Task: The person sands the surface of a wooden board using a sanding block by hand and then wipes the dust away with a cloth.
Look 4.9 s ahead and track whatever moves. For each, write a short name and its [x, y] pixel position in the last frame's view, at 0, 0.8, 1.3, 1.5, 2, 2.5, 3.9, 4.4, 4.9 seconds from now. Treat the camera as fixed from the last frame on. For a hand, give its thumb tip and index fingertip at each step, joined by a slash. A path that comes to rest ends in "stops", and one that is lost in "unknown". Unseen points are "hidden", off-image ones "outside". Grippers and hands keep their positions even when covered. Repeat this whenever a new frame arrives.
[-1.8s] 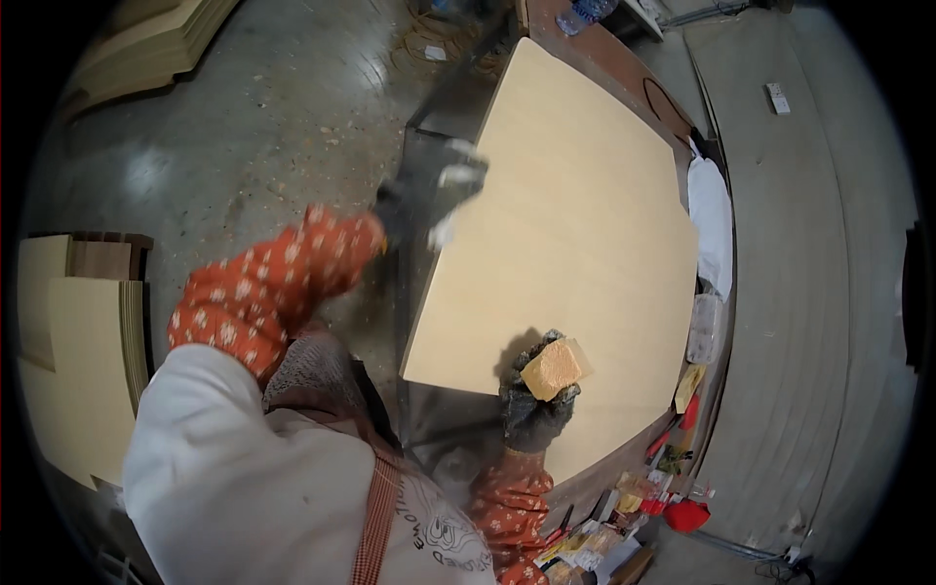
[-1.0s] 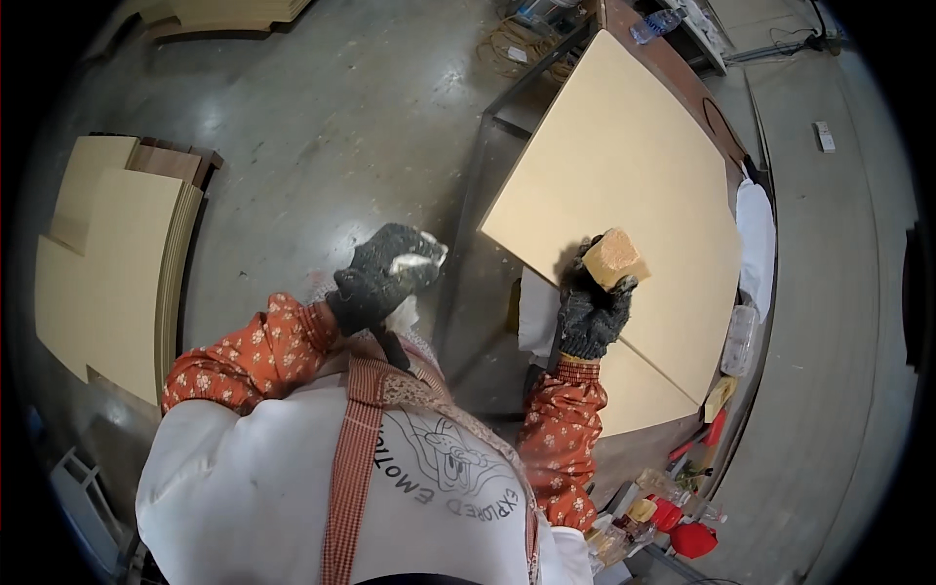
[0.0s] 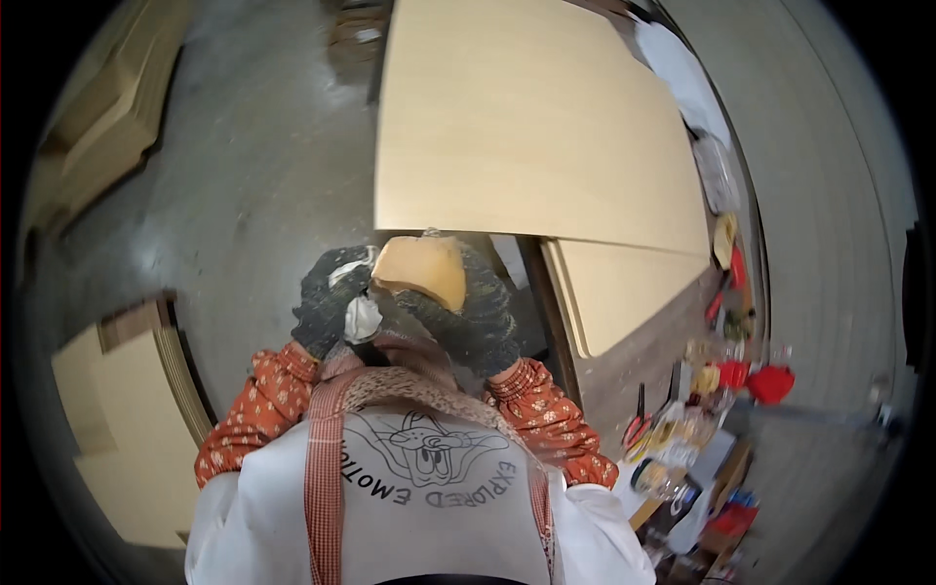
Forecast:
tan sanding block: [421, 271] [513, 273] [516, 227] [493, 181] [404, 49] [364, 3] [538, 23] [529, 19] [529, 20]
white cloth: [360, 307] [401, 339] [399, 349] [391, 354] [379, 317] [380, 270] [314, 102] [293, 1] [309, 62]
large pale wooden board: [534, 132] [541, 136] [554, 134] [552, 127] [523, 120] [512, 113] [495, 95] stops
left hand: [361, 276]/[361, 256] [434, 295]/[441, 303] [440, 312]/[445, 292] [440, 319]/[452, 292] [356, 281]/[397, 268] [386, 271]/[406, 253] [359, 148]/[369, 120] [365, 1]/outside [323, 117]/[353, 94]
right hand: [406, 296]/[419, 249] [484, 290]/[535, 247] [486, 252]/[540, 200] [491, 203]/[508, 150] [418, 70]/[390, 27] [377, 22]/outside [535, 22]/[546, 20] [528, 21]/[539, 19] [529, 22]/[537, 20]

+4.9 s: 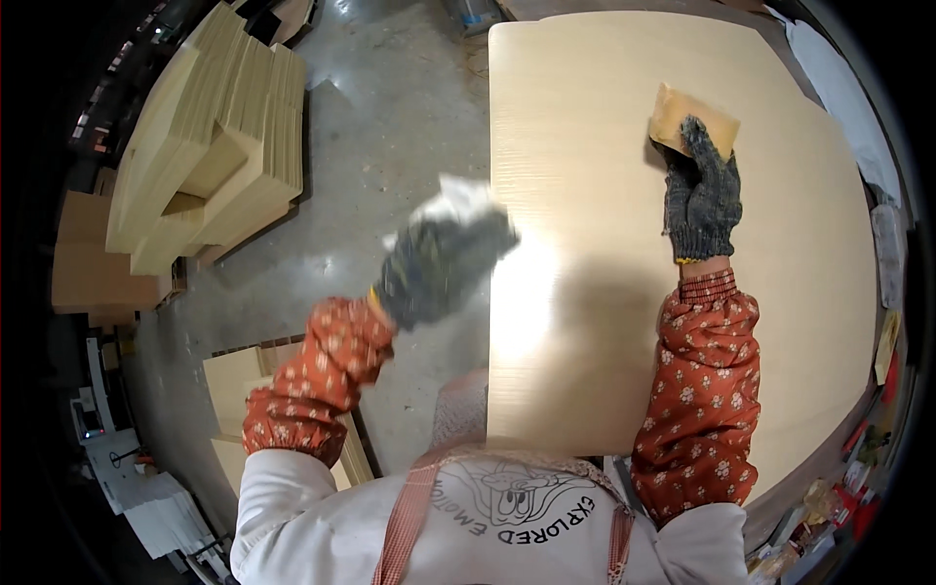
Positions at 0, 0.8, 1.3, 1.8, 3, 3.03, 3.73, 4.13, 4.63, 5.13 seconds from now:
tan sanding block: [693, 123] [703, 131] [728, 197] [846, 257] [852, 348] [848, 366] [751, 497] [785, 465] [671, 181] [486, 37]
white cloth: [456, 200] [453, 194] [454, 145] [419, 259] hidden hidden [482, 62] [507, 58] [508, 52] [512, 52]
large pale wooden board: [655, 227] [655, 227] [655, 227] [741, 142] [723, 153] [721, 157] [699, 158] [702, 161] [693, 133] [708, 156]
left hand: [485, 263]/[512, 241] [461, 256]/[503, 235] [476, 104]/[480, 98] [417, 201]/[437, 206] [385, 120]/[394, 125] [392, 106]/[402, 114] [509, 18]/[514, 18] [533, 19]/[539, 13] [550, 26]/[566, 31] [547, 33]/[568, 39]
right hand: [695, 130]/[700, 118] [678, 155]/[690, 128] [733, 205]/[733, 189] [852, 257]/[843, 253] [856, 343]/[850, 359] [850, 358]/[844, 375] [760, 488]/[739, 496] [792, 455]/[770, 466] [657, 170]/[688, 199] [477, 57]/[501, 21]

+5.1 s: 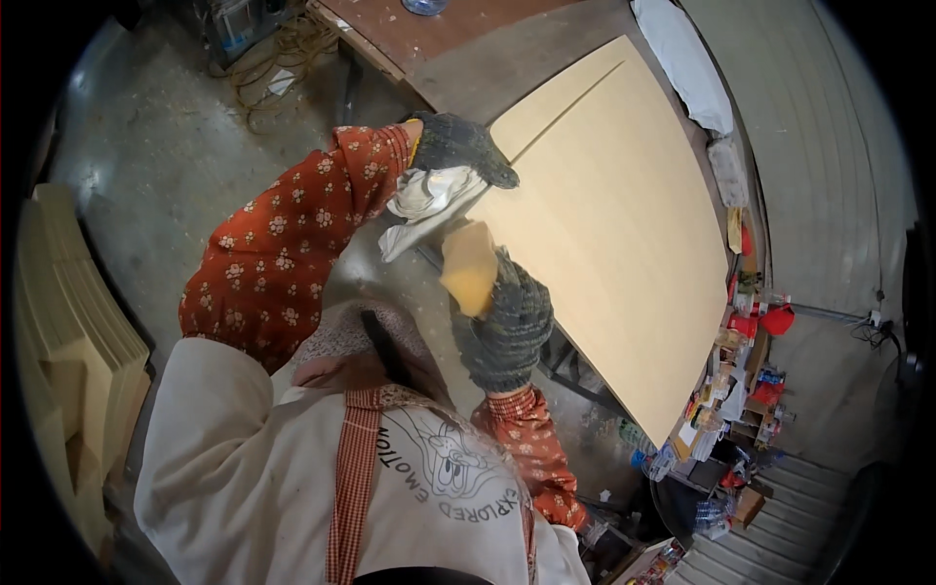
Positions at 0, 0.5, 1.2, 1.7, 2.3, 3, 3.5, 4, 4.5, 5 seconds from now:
tan sanding block: [469, 268] [468, 285] [510, 295] [569, 345] [607, 384] [638, 416] [641, 421] [604, 464] [552, 492] [605, 465]
white cloth: [430, 205] [432, 206] [428, 197] [423, 213] [409, 282] [495, 343] [539, 381] [661, 459] [638, 425] [528, 310]
large pale wooden board: [614, 234] [615, 228] [596, 248] [595, 244] [610, 286] stops
left hand: [482, 172]/[507, 176] [485, 173]/[515, 181] [476, 171]/[501, 173] [442, 157]/[472, 143] [419, 229]/[431, 233] [507, 321]/[524, 296] [547, 378]/[555, 354] [650, 459]/[670, 460] [628, 421]/[640, 421] [502, 302]/[525, 299]
right hand: [462, 298]/[501, 252] [451, 312]/[496, 265] [502, 325]/[543, 307] [568, 362]/[589, 347] [604, 397]/[623, 389] [630, 423]/[650, 418] [636, 429]/[652, 424] [600, 467]/[603, 469] [555, 490]/[555, 492] [605, 466]/[602, 467]

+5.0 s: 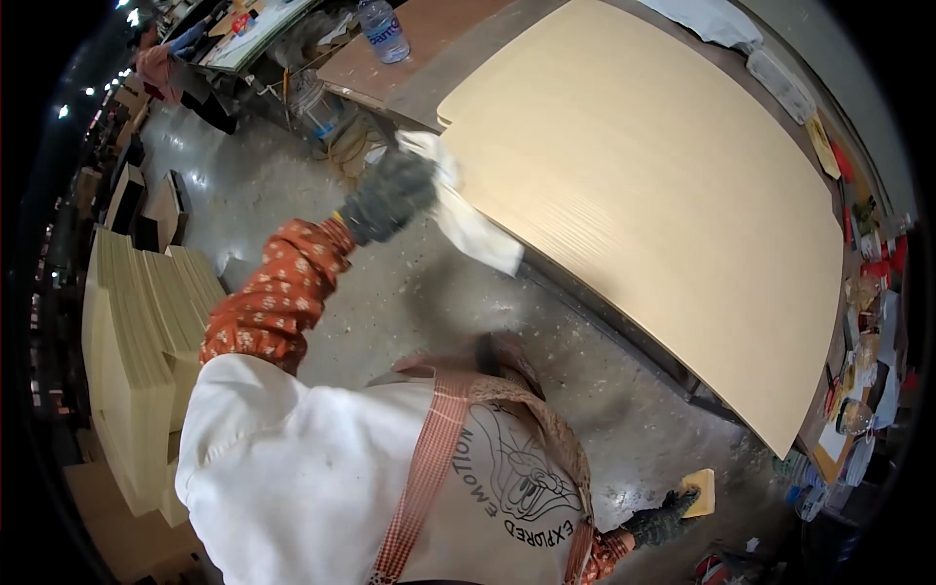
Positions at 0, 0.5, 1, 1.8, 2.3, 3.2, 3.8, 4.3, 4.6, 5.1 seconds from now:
tan sanding block: [699, 493] [706, 496] [697, 501] outside outside [826, 469] [852, 334] [813, 163] [804, 157] [823, 231]
white cloth: [459, 212] [532, 212] [350, 153] [621, 300] [775, 446] [765, 501] [682, 490] [709, 483] [706, 479] [625, 492]
large pale wooden board: [665, 197] [665, 197] [665, 197] [665, 197] [665, 197] [665, 197] [665, 197] [647, 213] [657, 214] [677, 230]
left hand: [417, 206]/[436, 193] [464, 239]/[474, 223] [347, 178]/[341, 158] [609, 350]/[614, 319] [741, 483]/[759, 488] [759, 502]/[762, 489] [695, 461]/[689, 459] [731, 423]/[710, 400] [724, 421]/[703, 395] [671, 418]/[655, 375]
right hand: [695, 494]/[696, 497] [697, 501]/[703, 499] [685, 502]/[690, 501] outside outside [820, 482]/[831, 472] [856, 349]/[852, 329] [823, 171]/[812, 158] [812, 164]/[803, 155] [835, 225]/[830, 218]

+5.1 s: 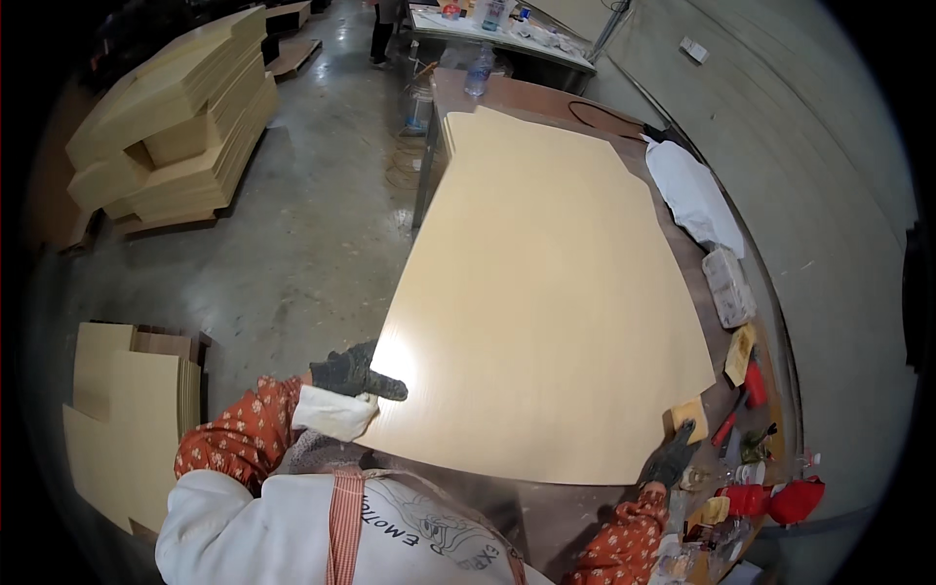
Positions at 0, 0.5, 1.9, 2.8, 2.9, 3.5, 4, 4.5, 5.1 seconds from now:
tan sanding block: [687, 420] [685, 447] [305, 383] [424, 413] [528, 404] [549, 390] [501, 403] [331, 384] [368, 420]
white cloth: [333, 412] [402, 379] [286, 434] [268, 370] [292, 345] [283, 316] [324, 355] [292, 354] [304, 382]
large pale wooden board: [541, 314] [569, 281] [535, 320] stops
left hand: [415, 391]/[431, 347] [431, 373]/[455, 369] [326, 405]/[339, 400] [262, 325]/[258, 324] [283, 333]/[291, 318] [287, 312]/[288, 298] [317, 319]/[316, 297] [294, 342]/[295, 327] [308, 375]/[312, 361]
right hand: [702, 413]/[704, 418] [684, 440]/[680, 443] [308, 418]/[311, 371] [417, 424]/[443, 399] [515, 409]/[537, 398] [545, 404]/[568, 391] [494, 412]/[521, 396] [327, 397]/[347, 373] [360, 440]/[388, 418]

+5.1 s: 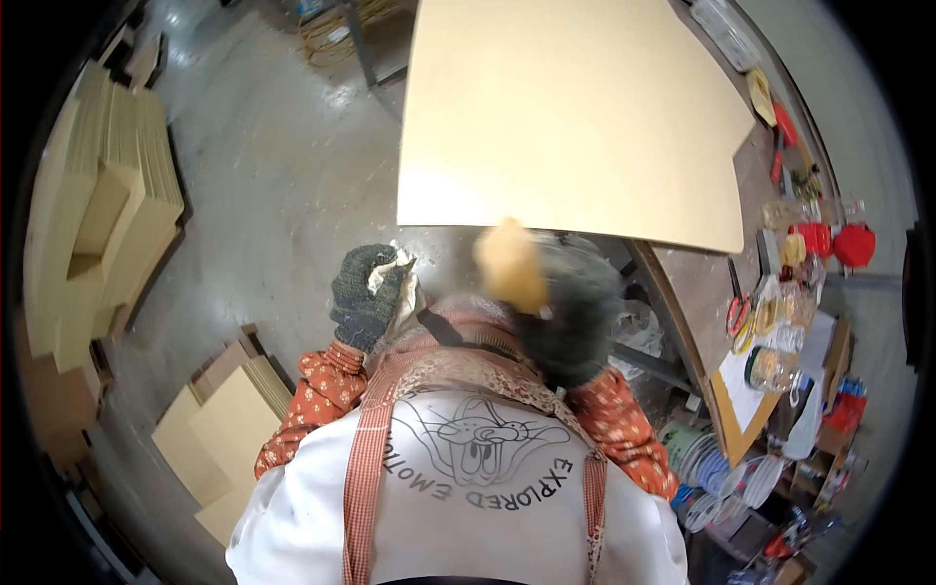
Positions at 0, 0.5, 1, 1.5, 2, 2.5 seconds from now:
tan sanding block: [510, 263] [657, 268] [730, 270] [735, 249] [761, 259] [783, 290]
white cloth: [396, 281] [422, 289] [432, 287] [468, 289] [509, 298] [499, 234]
left hand: [395, 271]/[390, 256] [424, 276]/[420, 263] [430, 280]/[422, 266] [472, 286]/[464, 271] [509, 295]/[508, 278] [481, 238]/[478, 217]
right hand: [512, 289]/[533, 248] [638, 269]/[660, 262] [712, 270]/[726, 266] [726, 260]/[743, 255] [751, 268]/[765, 260] [775, 302]/[796, 287]

